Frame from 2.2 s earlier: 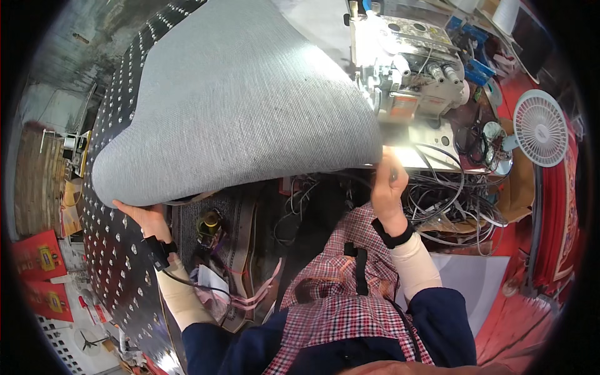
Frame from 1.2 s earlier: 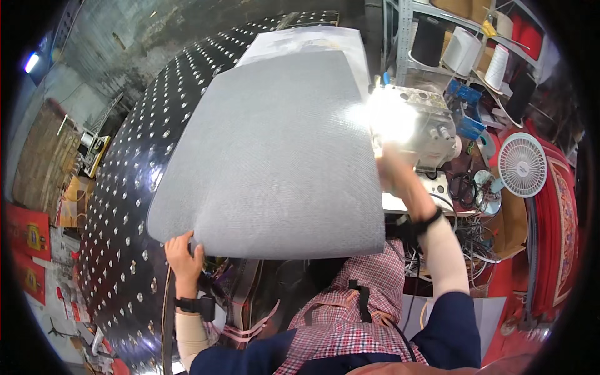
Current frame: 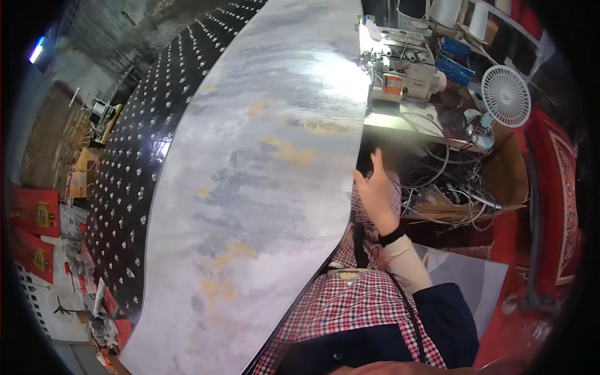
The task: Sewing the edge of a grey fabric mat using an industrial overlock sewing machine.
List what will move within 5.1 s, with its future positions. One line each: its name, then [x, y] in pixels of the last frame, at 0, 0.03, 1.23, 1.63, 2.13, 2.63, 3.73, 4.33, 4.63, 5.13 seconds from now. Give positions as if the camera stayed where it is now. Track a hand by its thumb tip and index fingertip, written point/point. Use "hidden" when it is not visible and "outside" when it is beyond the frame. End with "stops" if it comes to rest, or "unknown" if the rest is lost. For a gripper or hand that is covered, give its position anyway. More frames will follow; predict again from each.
grey patterned fabric mat: [262, 173] [264, 172] [275, 153] [278, 148] [278, 143] [275, 142] [283, 143] [284, 135] [286, 126] [291, 115]
small dark thread snips: hidden hidden [368, 182] [371, 168] [375, 163] [376, 172] [379, 174] [378, 176] [379, 162] [379, 138]
left hand: [185, 181]/[195, 180] [186, 179]/[196, 178] [194, 148]/[206, 148] [195, 144]/[207, 144] [193, 145]/[206, 144] [188, 153]/[201, 151] [175, 178]/[189, 172] [170, 178]/[185, 170] [174, 158]/[189, 153] [198, 120]/[210, 123]
right hand: [337, 184]/[342, 169] [340, 189]/[345, 180] [352, 179]/[349, 182] [354, 164]/[351, 165] [357, 162]/[354, 162] [359, 169]/[354, 171] [361, 172]/[356, 174] [361, 172]/[356, 177] [360, 160]/[356, 164] [362, 134]/[358, 141]

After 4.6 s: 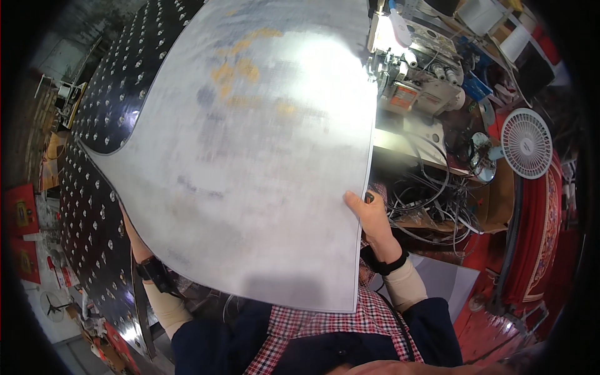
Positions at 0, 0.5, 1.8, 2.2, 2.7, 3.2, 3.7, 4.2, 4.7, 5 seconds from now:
grey patterned fabric mat: [255, 150] [262, 132] [285, 60] [287, 44] [292, 31] [293, 27] [253, 38] [269, 70] [286, 62] [235, 88]
small dark thread snips: [369, 197] [374, 167] [354, 158] hidden hidden hidden [318, 125] [322, 211] [373, 180] [347, 151]
left hand: [124, 199]/[140, 185] [145, 142]/[161, 138] [195, 37]/[197, 43] [207, 21]/[207, 27] [215, 18]/[209, 25] [213, 21]/[207, 27] [184, 95]/[183, 89] [158, 151]/[165, 135] [170, 60]/[176, 66] [122, 119]/[131, 118]
right hand: [347, 193]/[341, 194] [353, 161]/[347, 166] [347, 143]/[353, 125] [348, 118]/[351, 92] [356, 106]/[354, 78] [357, 102]/[355, 77] [315, 123]/[308, 88] [304, 212]/[313, 203] [345, 171]/[355, 163] [326, 143]/[324, 144]

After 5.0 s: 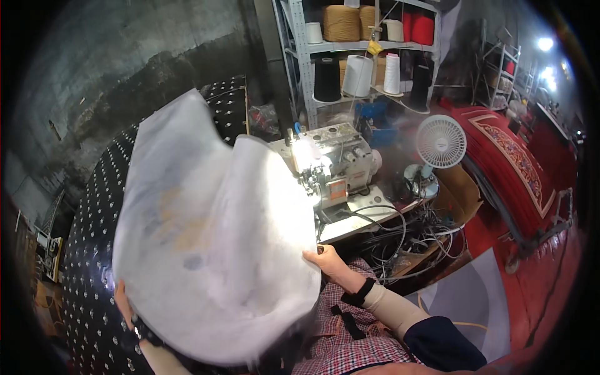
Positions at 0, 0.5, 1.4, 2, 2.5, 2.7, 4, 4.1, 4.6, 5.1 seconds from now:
grey patterned fabric mat: [214, 239] [201, 255] [191, 241] [191, 241] [191, 241] [191, 241] [191, 241] [191, 241] [208, 264] [195, 259]
small dark thread snips: [321, 249] [323, 251] [414, 141] [413, 164] [406, 168] [403, 169] [370, 227] [356, 240] [320, 278] [307, 280]
left hand: [123, 280]/[130, 279] [148, 356]/[141, 352] [273, 117]/[263, 84] [328, 58]/[328, 52] [322, 49]/[324, 49] [329, 49]/[329, 52] [262, 106]/[255, 107] [261, 165]/[254, 154] [146, 313]/[115, 298] [108, 322]/[113, 325]
right hand: [303, 252]/[302, 254] [310, 249]/[308, 259] [398, 140]/[390, 142] [398, 162]/[388, 162] [391, 165]/[384, 166] [389, 165]/[381, 166] [357, 228]/[354, 233] [344, 240]/[343, 245] [306, 279]/[306, 282] [293, 279]/[299, 289]

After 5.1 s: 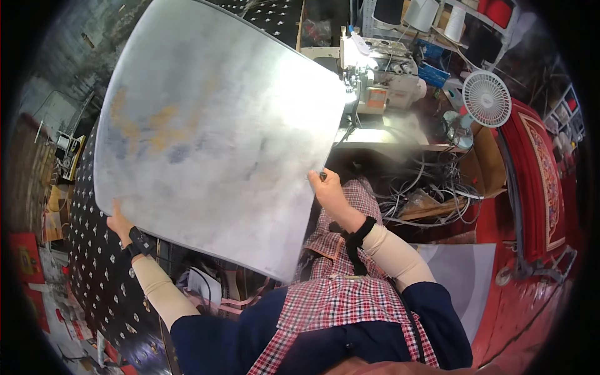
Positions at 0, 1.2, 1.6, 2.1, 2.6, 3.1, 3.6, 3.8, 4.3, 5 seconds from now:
grey patterned fabric mat: [217, 136] [179, 141] [186, 129] stops
large black-handled scissors: hidden hidden hidden hidden [429, 112] [429, 112] [429, 112] [429, 112] [429, 112] [448, 128]
small dark thread snips: [322, 175] [298, 124] [407, 131] hidden hidden hidden hidden hidden hidden hidden
grey edging strip: hidden [346, 136] [346, 136] [346, 136] [346, 136] [352, 136] [340, 123] stops
left hand: [113, 199]/[117, 204] [299, 94]/[299, 71] [330, 75]/[328, 75] [335, 81]/[331, 78] [337, 80]/[332, 79] [340, 61]/[337, 63] [342, 33]/[343, 42] [341, 35]/[343, 43] [341, 35]/[342, 45] [338, 88]/[338, 83]
right hand: [309, 170]/[312, 183] [286, 122]/[283, 127] [396, 135]/[407, 134] [429, 116]/[431, 110] [369, 116]/[374, 112] [358, 114]/[359, 111] [354, 93]/[357, 94] [354, 95]/[357, 96] [324, 110]/[320, 102] [441, 140]/[453, 137]

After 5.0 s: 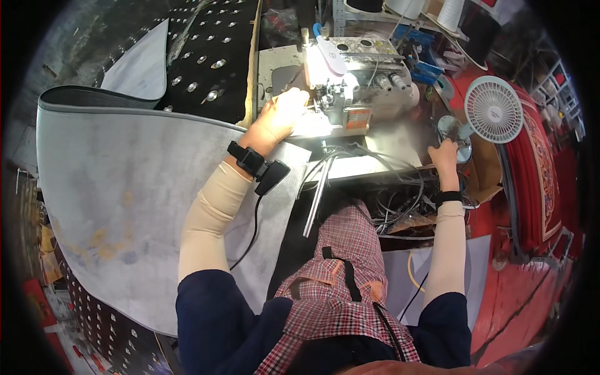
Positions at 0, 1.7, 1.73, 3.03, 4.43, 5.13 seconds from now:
large black-handled scissors: [441, 137] [319, 149] [322, 153] [426, 148] [426, 148] [419, 144]
left hand: [304, 109]/[304, 101] [296, 101]/[294, 94] [296, 101]/[292, 95] [312, 95]/[307, 96] [334, 160]/[362, 147] [318, 202]/[306, 185]
right hand: [431, 147]/[445, 142] [319, 134]/[309, 164] [323, 143]/[316, 170] [342, 102]/[344, 97] [418, 240]/[405, 233] [417, 155]/[426, 153]

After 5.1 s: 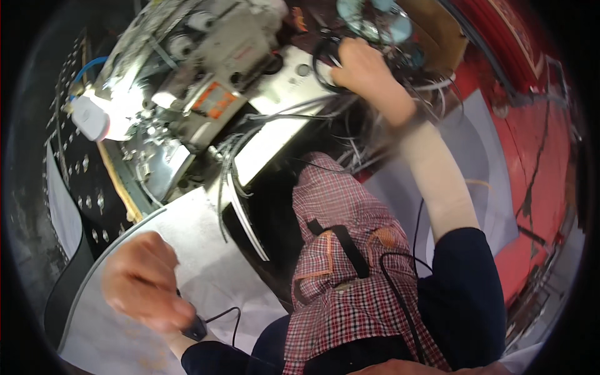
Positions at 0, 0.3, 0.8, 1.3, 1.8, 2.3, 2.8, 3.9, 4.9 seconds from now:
large black-handled scissors: [327, 58] [358, 73] [333, 243] [280, 219] [278, 245] [341, 108] [319, 58] stops
metal tweezers: hidden hidden hidden hidden hidden hidden hidden [360, 82] [181, 141]
left hand: [191, 328]/[176, 304] [185, 178]/[179, 188] [215, 144]/[210, 139] [217, 144]/[210, 142] [211, 145]/[205, 146] [192, 164]/[191, 162] outside [179, 204]/[190, 201] [149, 148]/[157, 135]
right hand: [338, 69]/[348, 58] [359, 85]/[362, 77] [389, 201]/[320, 255] [324, 162]/[271, 228] [329, 190]/[277, 250] [335, 89]/[332, 108] outside [421, 75]/[382, 63] [211, 144]/[210, 133]

